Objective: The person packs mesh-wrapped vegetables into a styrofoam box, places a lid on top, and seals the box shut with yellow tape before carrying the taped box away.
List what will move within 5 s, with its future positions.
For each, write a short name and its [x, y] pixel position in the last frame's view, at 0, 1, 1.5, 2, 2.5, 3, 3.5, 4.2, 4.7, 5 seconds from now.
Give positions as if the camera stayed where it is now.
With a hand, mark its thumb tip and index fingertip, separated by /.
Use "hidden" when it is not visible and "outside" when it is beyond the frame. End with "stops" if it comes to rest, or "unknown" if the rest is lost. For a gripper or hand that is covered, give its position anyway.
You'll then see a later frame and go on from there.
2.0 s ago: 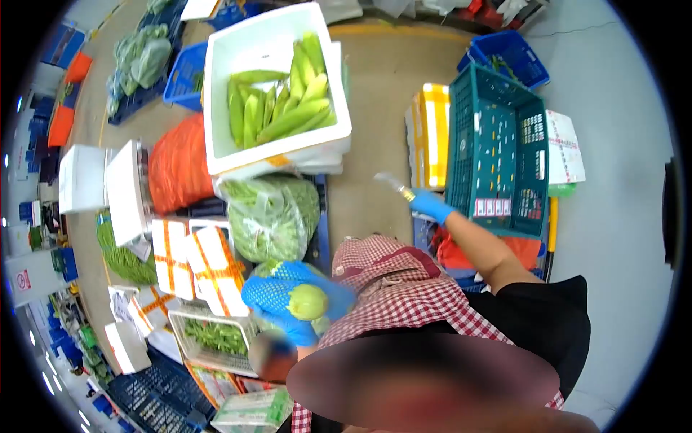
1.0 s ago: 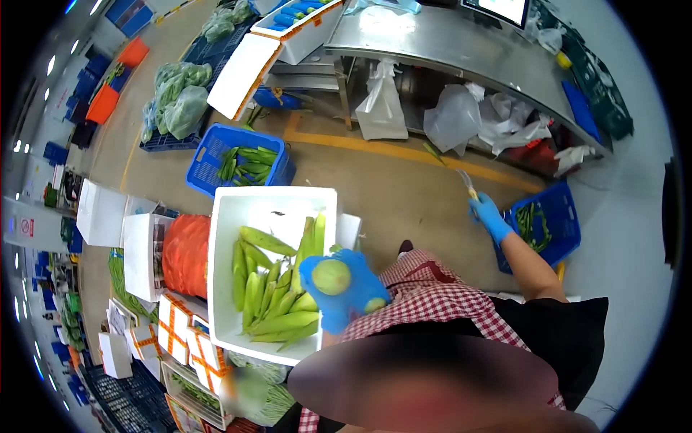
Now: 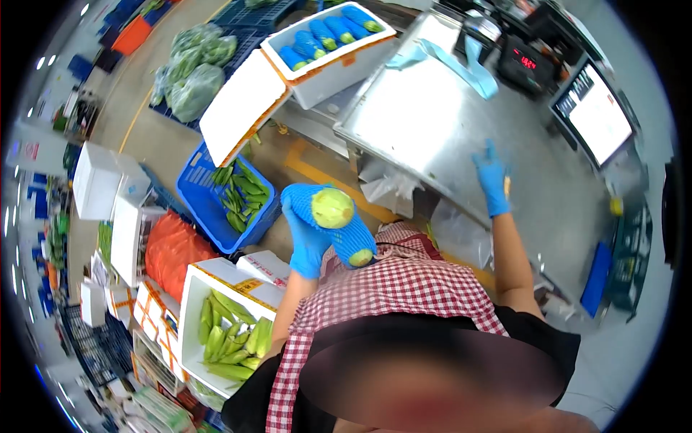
zucchini in blue mesh: [351, 244] [288, 49] [281, 46] [284, 45] [293, 54] [298, 51] [296, 49] [299, 46] [309, 40] [309, 40]
large zucchini in blue mesh: [322, 207] [309, 28] [297, 34] [299, 35] [340, 24] [327, 27] [336, 31] [330, 31] [340, 37] [324, 32]
zucchini in blue mesh: hidden hidden hidden hidden hidden hidden hidden [284, 51] [279, 20] [245, 16]
left hand: [289, 198]/[323, 185] [284, 42]/[280, 32] [293, 50]/[283, 38] [297, 49]/[289, 38] [301, 53]/[301, 43] [292, 55]/[306, 42] [297, 65]/[288, 62] [312, 58]/[289, 52] [273, 28]/[281, 27] [217, 20]/[229, 20]
right hand: [475, 154]/[486, 141] [311, 25]/[317, 28] [299, 39]/[308, 30] [300, 37]/[312, 29] [344, 20]/[348, 25] [335, 22]/[335, 28] [344, 27]/[345, 33] [340, 26]/[339, 32] [349, 34]/[347, 39] [331, 27]/[335, 33]

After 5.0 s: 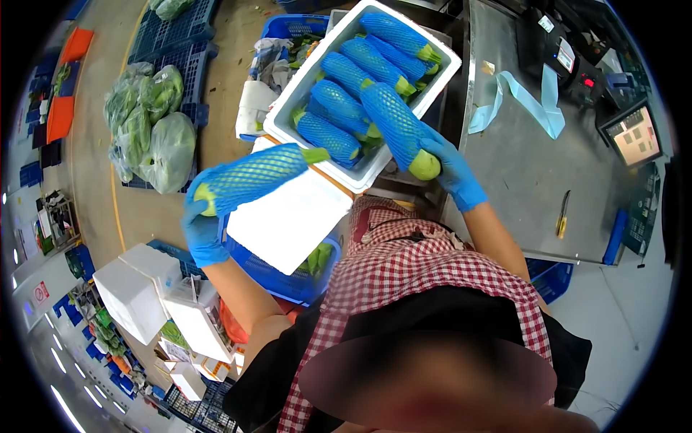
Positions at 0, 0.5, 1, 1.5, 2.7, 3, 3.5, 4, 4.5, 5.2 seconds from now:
large zucchini in blue mesh: [397, 128] [318, 126] [325, 132] [329, 129] [329, 129] [343, 134] [339, 135] [327, 130] stops
zucchini in blue mesh: [255, 176] [243, 181] [249, 178] [398, 154] [413, 100] [412, 107] [412, 107] [402, 105] [396, 110] [403, 92]
left hand: [202, 203]/[211, 168] [204, 221]/[206, 194] [209, 222]/[210, 192] [338, 171]/[345, 140] [402, 126]/[385, 94] [376, 110]/[364, 93] [366, 108]/[357, 94] [352, 104]/[350, 86] [355, 96]/[365, 73] [364, 132]/[361, 124]
right hand: [424, 140]/[413, 123] [331, 147]/[316, 130] [349, 170]/[338, 149] [430, 193]/[416, 181] [460, 161]/[445, 155] [469, 173]/[456, 168] [462, 170]/[450, 165] [426, 126]/[426, 95] [405, 107]/[390, 101] [415, 88]/[397, 72]

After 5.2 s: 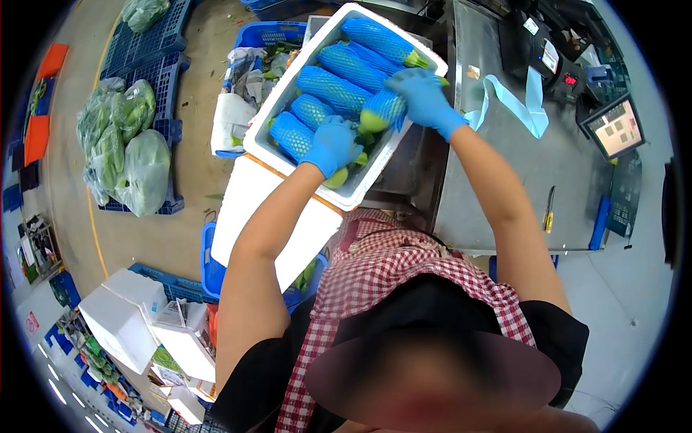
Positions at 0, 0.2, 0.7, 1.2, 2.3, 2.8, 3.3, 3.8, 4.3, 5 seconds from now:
zucchini in blue mesh: [318, 115] [323, 118] [337, 124] stops
large zucchini in blue mesh: [303, 144] [303, 144] [303, 144] [303, 144] [303, 144] [303, 144] [303, 144] [303, 144] [314, 146] [318, 161]
zucchini in blue mesh: [395, 103] [448, 70] [423, 91] [351, 84] [348, 88] [348, 88] [346, 86] [338, 95] stops
zucchini in blue mesh: [334, 90] [334, 90] [340, 96] [251, 81] [410, 96] [407, 99] [394, 115] stops
white styrofoam lid with orange tape: [277, 222] [277, 222] [277, 222] [277, 222] [277, 222] [277, 222] [277, 222] [277, 222] [277, 222] [269, 243]
left hand: [353, 145]/[349, 137] [353, 120]/[357, 105] [333, 107]/[344, 81] [266, 88]/[249, 69] [409, 113]/[399, 82] [403, 116]/[398, 85] [365, 97]/[356, 76] [355, 130]/[337, 102] [351, 154]/[338, 126] [291, 263]/[298, 250]
right hand: [406, 97]/[388, 81] [440, 87]/[445, 63] [420, 93]/[416, 78] [349, 97]/[357, 70] [424, 94]/[432, 73] [410, 94]/[416, 73] [395, 96]/[400, 87] [379, 123]/[378, 100] [364, 179]/[364, 152] [427, 206]/[422, 196]

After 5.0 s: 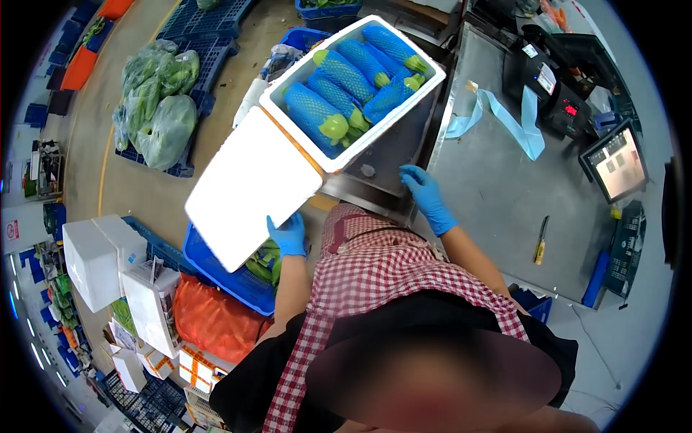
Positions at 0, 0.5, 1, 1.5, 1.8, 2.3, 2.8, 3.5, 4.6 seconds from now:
white styrofoam lid with orange tape: [254, 187] [336, 64] [365, 78] [360, 78] [358, 78] [342, 73] [357, 73] [350, 79] [351, 80]
left hand: [268, 216]/[278, 207] [363, 155]/[337, 121] [372, 122]/[368, 105] [291, 68]/[280, 73] [284, 85]/[274, 85] [303, 18]/[301, 25] [375, 13]/outside [306, 74]/[304, 77] [310, 73]/[306, 81]
right hand: [405, 176]/[402, 169] [433, 209]/[428, 201] [448, 104]/[461, 91] [430, 44]/[439, 57] [431, 42]/[437, 62] [404, 119]/[402, 141] [407, 103]/[399, 109] [386, 122]/[405, 130] [391, 126]/[408, 130]

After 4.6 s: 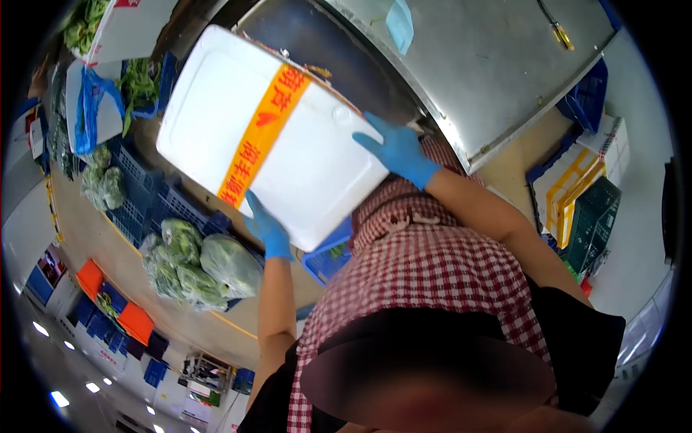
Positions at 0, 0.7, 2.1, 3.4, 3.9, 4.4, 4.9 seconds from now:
white styrofoam box: [281, 135] [277, 134] [295, 143] stops
white and red label sticker: hidden hidden [467, 99] [357, 303] [392, 261] [390, 272] [394, 277]
left hand: [250, 194]/[255, 190] [278, 216]/[267, 220] [478, 100]/[454, 89] [382, 312]/[379, 316] [411, 275]/[402, 280] [402, 281]/[387, 284] [406, 285]/[396, 283]
right hand: [358, 139]/[369, 112] [372, 148]/[374, 125] [479, 71]/[450, 64] [354, 293]/[365, 288] [384, 257]/[383, 249] [375, 274]/[378, 266] [376, 279]/[383, 276]

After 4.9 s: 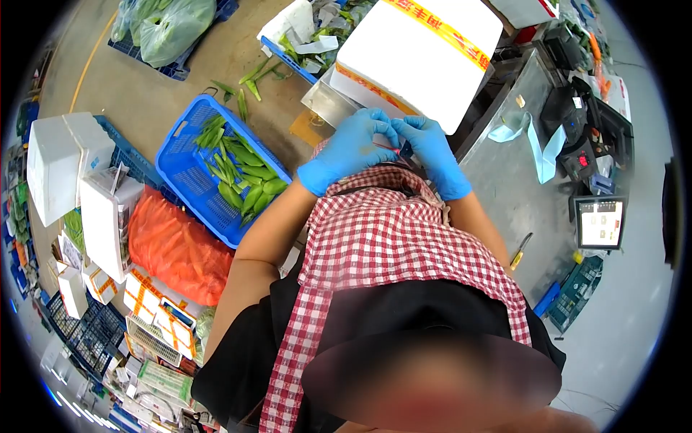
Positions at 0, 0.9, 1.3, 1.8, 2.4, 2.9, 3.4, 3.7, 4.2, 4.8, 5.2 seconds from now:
white and red label sticker: [394, 143] [389, 132] [387, 134] [372, 102] [380, 107] hidden hidden hidden hidden hidden hidden
left hand: [395, 158]/[396, 144] [385, 147]/[389, 143] [370, 152]/[373, 148] [360, 95]/[361, 94] [360, 105]/[360, 93] [315, 118]/[312, 119] [364, 207]/[356, 209] [455, 266]/[447, 264] [528, 293]/[525, 291] [539, 290]/[537, 287] [540, 305]/[538, 302]
right hand: [397, 120]/[390, 130] [398, 118]/[392, 129] [442, 108]/[433, 108] [470, 119]/[462, 120] [439, 97]/[432, 101] [356, 25]/[349, 28] [487, 257]/[481, 252] [496, 311]/[493, 305] [527, 324]/[524, 319] [569, 271]/[571, 269] [576, 254]/[580, 252]

